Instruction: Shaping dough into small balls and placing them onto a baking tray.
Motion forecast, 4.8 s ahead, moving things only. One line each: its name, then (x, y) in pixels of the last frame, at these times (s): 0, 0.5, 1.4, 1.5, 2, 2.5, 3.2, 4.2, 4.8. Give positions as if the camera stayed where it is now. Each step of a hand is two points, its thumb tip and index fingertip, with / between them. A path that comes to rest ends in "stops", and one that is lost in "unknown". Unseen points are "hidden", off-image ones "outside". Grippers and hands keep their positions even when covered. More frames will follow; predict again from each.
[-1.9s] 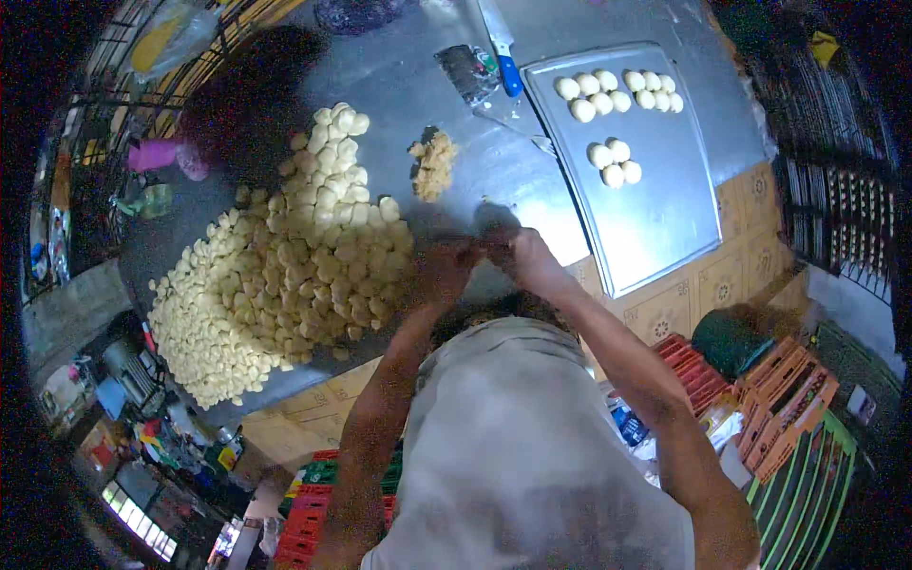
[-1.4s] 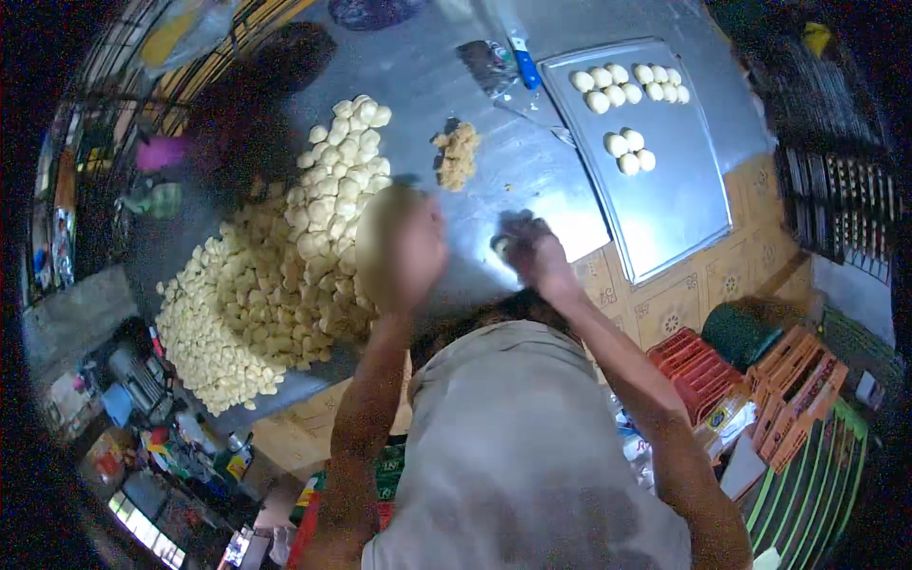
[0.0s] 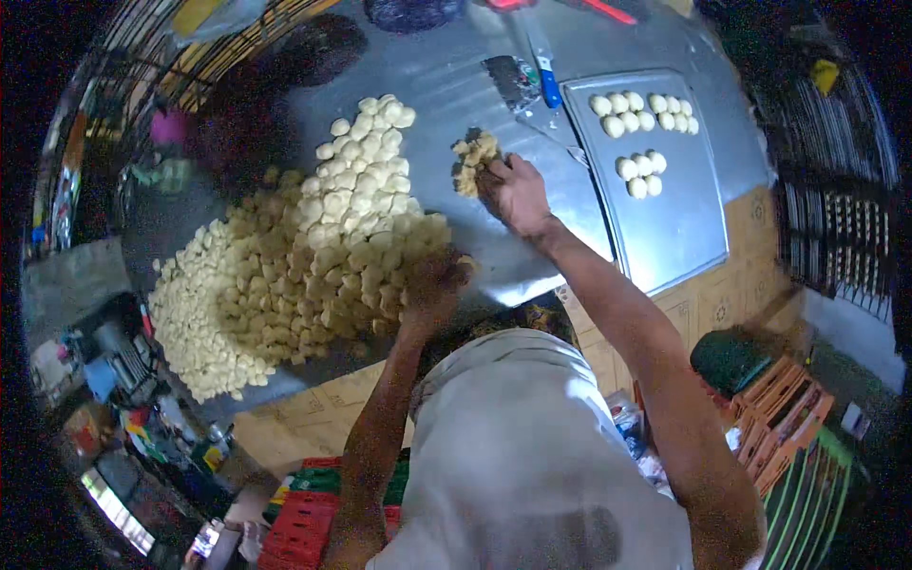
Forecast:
small pale dough ball: (463, 265) (489, 206) (502, 235) (509, 237) (530, 254) (527, 253) (665, 183) stops
small pale dough ball: hidden hidden hidden hidden hidden hidden (525, 252) (495, 198) (512, 222)
left hand: (472, 269)/(474, 258) (487, 236)/(484, 220) (501, 244)/(496, 226) (505, 243)/(500, 226) (520, 249)/(515, 231) (427, 223)/(431, 211) (504, 270)/(506, 256) (495, 225)/(490, 214) (500, 238)/(501, 222)
right hand: (485, 186)/(481, 176) (509, 215)/(497, 199) (519, 247)/(502, 233) (522, 247)/(505, 235) (528, 261)/(519, 256) (535, 251)/(529, 233) (642, 199)/(644, 190) (511, 213)/(505, 198) (515, 238)/(510, 214)

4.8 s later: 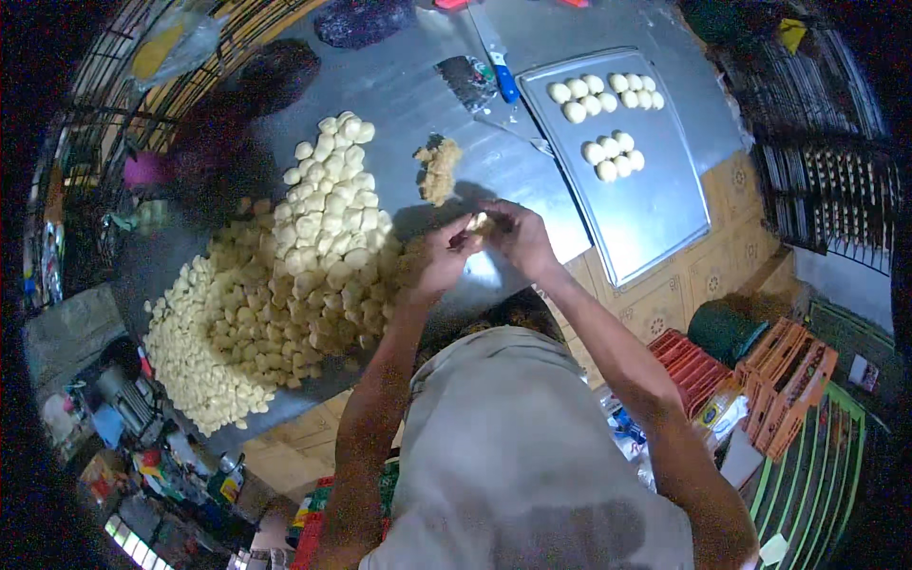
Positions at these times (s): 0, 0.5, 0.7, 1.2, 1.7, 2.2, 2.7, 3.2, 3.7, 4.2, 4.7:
small pale dough ball: (479, 224) (496, 248) (499, 246) (497, 255) (655, 139) (644, 140) stops
small pale dough ball: hidden hidden hidden hidden (474, 232) (482, 270) (443, 243) (460, 206) (477, 222) (489, 243) (504, 241)
left hand: (474, 239)/(474, 223) (490, 250)/(488, 232) (494, 253)/(492, 234) (446, 237)/(444, 219) (455, 235)/(457, 232) (448, 280)/(452, 270) (444, 260)/(440, 252) (464, 214)/(460, 198) (481, 242)/(477, 224) (487, 258)/(487, 246) (496, 272)/(492, 240)
right hand: (488, 237)/(479, 214) (503, 252)/(490, 242) (510, 246)/(502, 239) (496, 254)/(492, 241) (650, 153)/(652, 142) (522, 180)/(517, 160) (486, 140)/(470, 140) (487, 229)/(468, 199) (492, 236)/(482, 216) (500, 247)/(492, 243) (507, 250)/(497, 244)

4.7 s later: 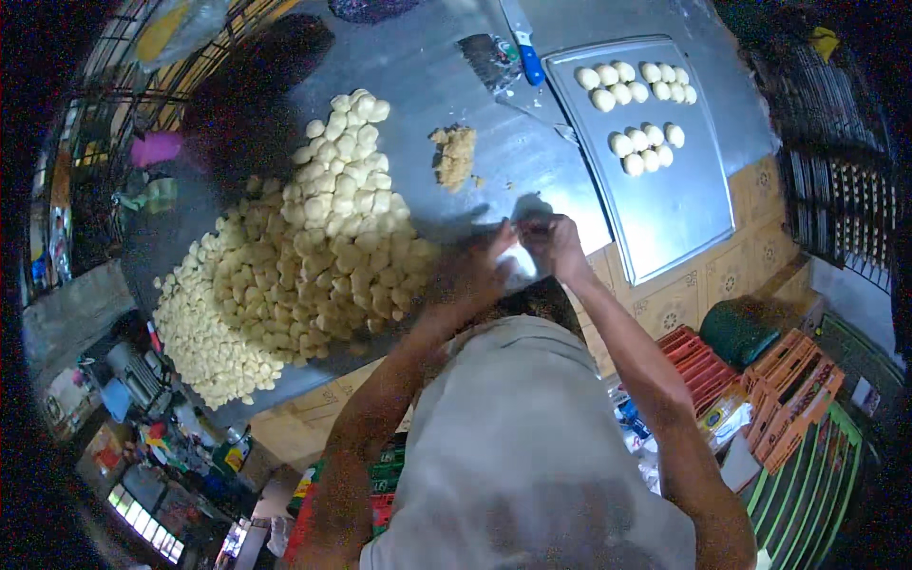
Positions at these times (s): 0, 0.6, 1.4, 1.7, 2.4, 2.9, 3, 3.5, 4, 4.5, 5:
small pale dough ball: (524, 234) (670, 170) (684, 161) stops
small pale dough ball: hidden (478, 221) (467, 253) (462, 246) (491, 206) (500, 224) (508, 231) (527, 231) (563, 214) (704, 140) (691, 137)
small pale dough ball: hidden hidden hidden hidden hidden hidden hidden hidden (435, 255) (504, 245) (476, 249)
left hand: (513, 262)/(512, 228) (467, 225)/(460, 212) (473, 259)/(472, 246) (470, 245)/(468, 238) (491, 222)/(495, 211) (503, 230)/(502, 212) (505, 230)/(504, 213) (522, 250)/(516, 211) (439, 255)/(442, 234) (504, 253)/(501, 234) (475, 268)/(475, 248)
right hand: (527, 241)/(517, 234) (664, 180)/(667, 171) (478, 165)/(471, 154) (486, 170)/(483, 165) (512, 227)/(500, 206) (516, 236)/(499, 220) (518, 233)/(505, 223) (526, 233)/(520, 235) (555, 222)/(552, 208) (677, 153)/(686, 139) (486, 163)/(477, 149)

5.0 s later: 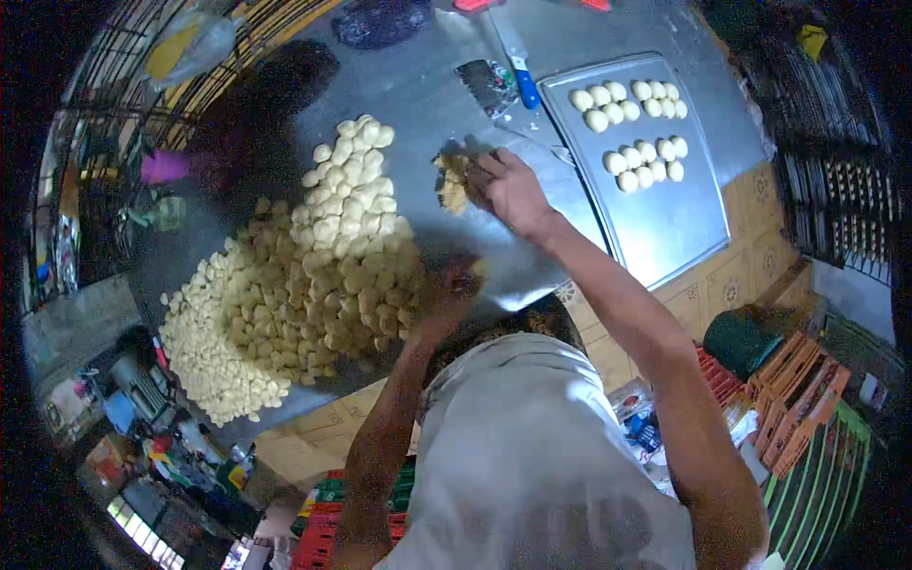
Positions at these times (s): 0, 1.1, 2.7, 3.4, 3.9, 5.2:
small pale dough ball: (476, 269) (487, 227) (525, 245) (503, 226) (521, 262) (687, 172)
left hand: (475, 287)/(475, 268) (484, 247)/(480, 231) (491, 237)/(489, 211) (513, 252)/(506, 247) (519, 289)/(512, 275) (497, 330)/(498, 316)
right hand: (482, 185)/(473, 172) (509, 239)/(494, 224) (476, 250)/(463, 254) (498, 257)/(489, 251) (520, 251)/(513, 235) (566, 312)/(561, 286)

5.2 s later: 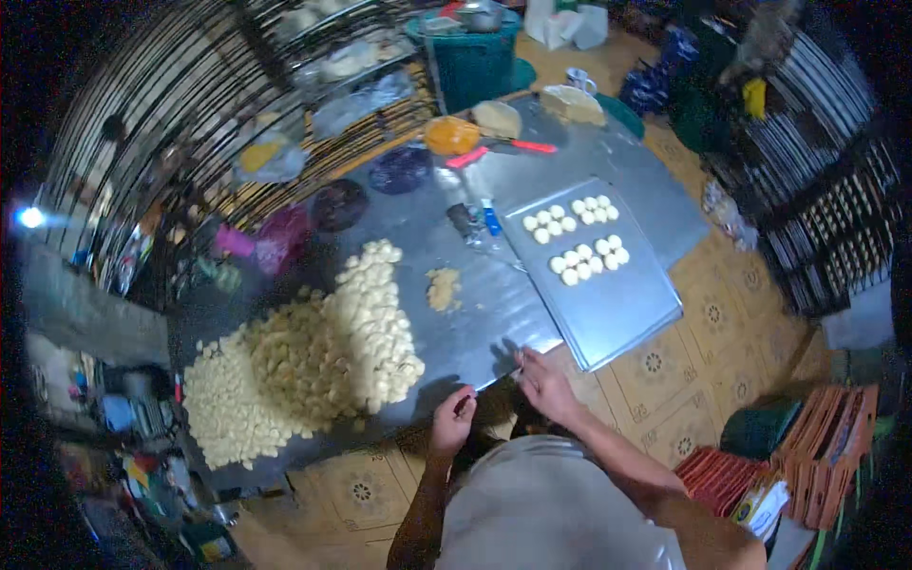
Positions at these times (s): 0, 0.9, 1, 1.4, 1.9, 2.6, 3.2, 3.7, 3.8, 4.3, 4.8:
left hand: (469, 402)/(471, 392) (496, 424)/(492, 420) (466, 438)/(459, 437) (444, 512)/(443, 509) (439, 519)/(443, 512) (446, 518)/(448, 512) (450, 498)/(447, 494) (453, 498)/(446, 495) (453, 497)/(445, 494) (440, 490)/(430, 486) (447, 502)/(432, 496)
right hand: (524, 381)/(516, 358) (547, 392)/(536, 381) (545, 394)/(533, 386) (511, 414)/(501, 409) (458, 485)/(450, 481) (480, 472)/(470, 465) (501, 430)/(499, 426) (550, 406)/(550, 402) (547, 406)/(547, 402) (534, 413)/(531, 408) (549, 414)/(543, 408)

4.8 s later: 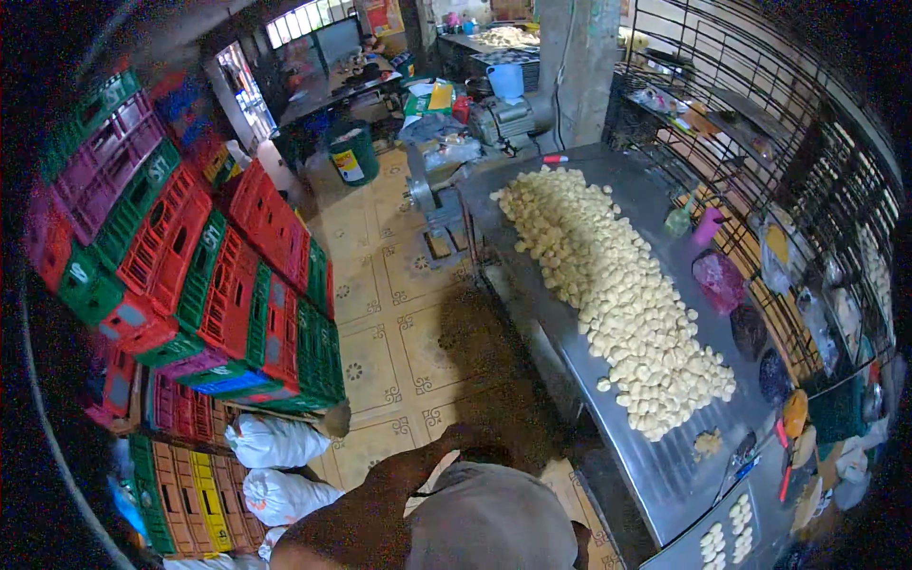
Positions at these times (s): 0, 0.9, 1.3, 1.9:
left hand: (476, 447)/(479, 431) (485, 442)/(493, 428) (530, 525)/(536, 523) outside
right hand: (555, 534)/(562, 530) (555, 506)/(553, 503) outside outside

